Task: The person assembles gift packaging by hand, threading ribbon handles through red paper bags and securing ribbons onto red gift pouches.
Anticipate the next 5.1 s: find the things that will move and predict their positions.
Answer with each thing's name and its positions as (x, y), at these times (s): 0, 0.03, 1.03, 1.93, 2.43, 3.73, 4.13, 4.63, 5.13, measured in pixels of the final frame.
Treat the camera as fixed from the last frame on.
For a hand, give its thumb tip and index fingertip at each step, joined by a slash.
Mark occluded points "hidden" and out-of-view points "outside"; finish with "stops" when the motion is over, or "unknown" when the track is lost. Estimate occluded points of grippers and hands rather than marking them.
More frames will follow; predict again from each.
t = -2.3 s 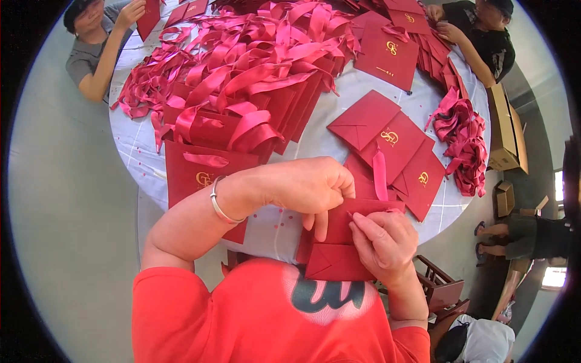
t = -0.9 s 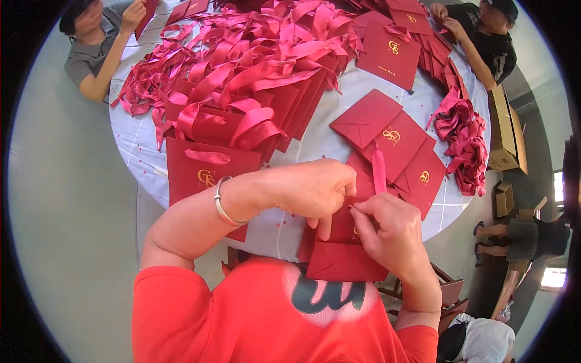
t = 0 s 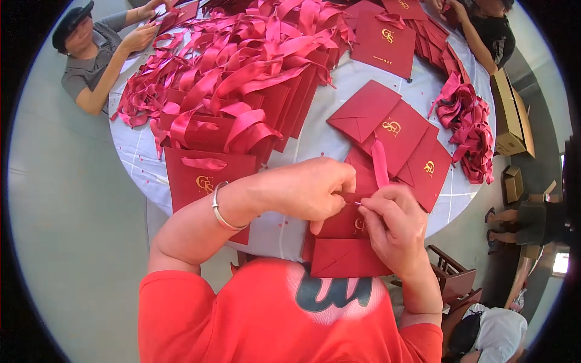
red paper gift bag with gold logo: (352, 234) (352, 235) (354, 236) (354, 235) (354, 237) (352, 238) (361, 240) (362, 242) (365, 246)
pink satin ribbon: (380, 171) (380, 171) (379, 170) (376, 170) (375, 171) (378, 163) (374, 216) (380, 226) (371, 235)
left hand: (335, 202)/(342, 198) (334, 203)/(341, 199) (332, 210)/(341, 209) (327, 202)/(343, 202) (342, 210)/(345, 207) (335, 201)/(347, 206) (343, 200)/(350, 191) (340, 212)/(340, 198) (337, 218)/(347, 202)
right hand: (362, 208)/(369, 203) (365, 209)/(371, 203) (371, 208)/(380, 204) (372, 203)/(377, 199) (371, 204)/(377, 200) (354, 206)/(363, 202) (364, 197)/(364, 195) (355, 205)/(344, 198) (351, 151)/(357, 133)

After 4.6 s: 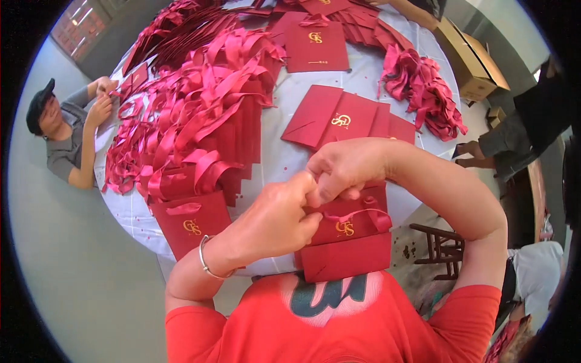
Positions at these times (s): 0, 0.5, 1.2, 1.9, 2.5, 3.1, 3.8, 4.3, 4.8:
red paper gift bag with gold logo: (345, 234) (348, 236) (326, 216) (335, 216) (340, 217) (340, 221) (346, 223) (333, 224) (332, 234)
pink satin ribbon: (359, 214) (352, 225) (331, 186) (343, 189) (338, 185) (330, 193) (351, 198) (344, 189) (346, 200)
left hand: (314, 214)/(308, 201) (313, 220)/(316, 202) (302, 192)/(300, 177) (312, 193)/(313, 177) (313, 193)/(318, 179) (313, 193)/(314, 181) (315, 199)/(319, 185) (298, 187)/(309, 176) (313, 195)/(331, 184)
right hand: (327, 203)/(317, 200) (306, 156)/(307, 138) (334, 122)/(349, 133) (343, 161)/(352, 171) (347, 165)/(359, 146) (335, 198)/(338, 187) (352, 169)/(369, 178) (349, 147)/(354, 156) (335, 152)/(326, 136)

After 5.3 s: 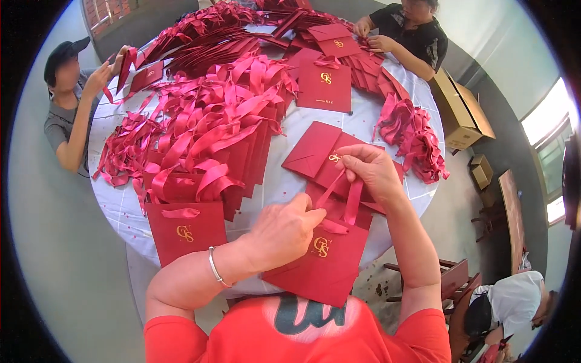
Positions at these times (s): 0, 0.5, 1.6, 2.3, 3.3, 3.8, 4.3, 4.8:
red paper gift bag with gold logo: (320, 254) (320, 253) (321, 243) (321, 243) (388, 192) (324, 220) (315, 235) (319, 235)
pink satin ribbon: (332, 226) (332, 228) (328, 211) (327, 211) (307, 189) (296, 177) (351, 186) (352, 186)
left hand: (306, 226)/(319, 215) (306, 226)/(317, 212) (277, 190)/(284, 179) (275, 194)/(285, 180) (298, 202)/(300, 193) (303, 197)/(289, 182) (301, 206)/(278, 177) (313, 222)/(316, 199)
right hand: (345, 157)/(337, 153) (362, 149)/(358, 144) (359, 260)/(359, 266) (361, 257)/(361, 264) (410, 225)/(421, 228) (329, 234)/(340, 222) (355, 203)/(361, 189) (410, 162)/(406, 151)

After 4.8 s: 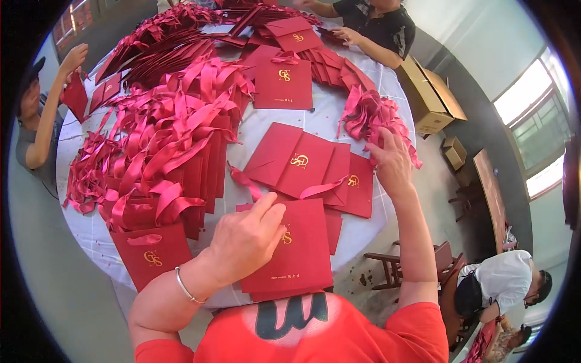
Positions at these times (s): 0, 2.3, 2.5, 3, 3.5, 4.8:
red paper gift bag with gold logo: (288, 245) (284, 246) (284, 248) (281, 254) (281, 256) (278, 260)
pink satin ribbon: (318, 190) (315, 194) (317, 193) (316, 198) (309, 206) (308, 205)
pink satin ribbon: hidden (341, 166) (344, 190) (352, 197) (353, 192) (352, 186)
left hand: (280, 231)/(280, 208) (285, 214)/(276, 188) (284, 221)/(279, 192) (290, 229)/(294, 205) (284, 227)/(285, 226) (282, 227)/(282, 223)
right hand: (380, 155)/(375, 144) (336, 197)/(338, 188) (342, 218)/(345, 207) (300, 269)/(294, 260) (312, 259)/(311, 248) (303, 232)/(304, 230)

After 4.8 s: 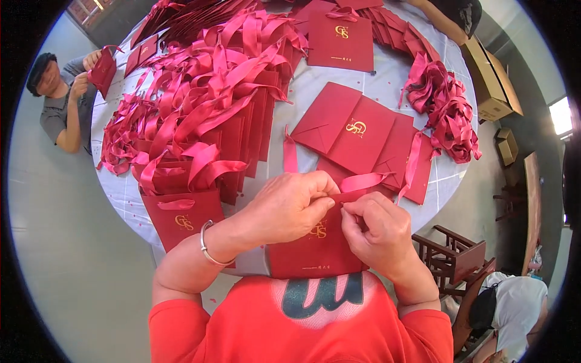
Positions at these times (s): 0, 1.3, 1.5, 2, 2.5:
pink satin ribbon: (360, 181) (292, 166) (295, 166) stops
pink satin ribbon: (411, 168) (364, 220) (370, 214) (366, 220) (366, 223)
left hand: (328, 202)/(329, 196) (338, 213)/(336, 204) (332, 210)/(333, 201) (336, 215)/(332, 203) (338, 215)/(336, 204)
right hand: (349, 211)/(352, 210) (343, 202)/(332, 193) (346, 167)/(345, 155) (375, 189)/(368, 176) (367, 142)/(353, 132)

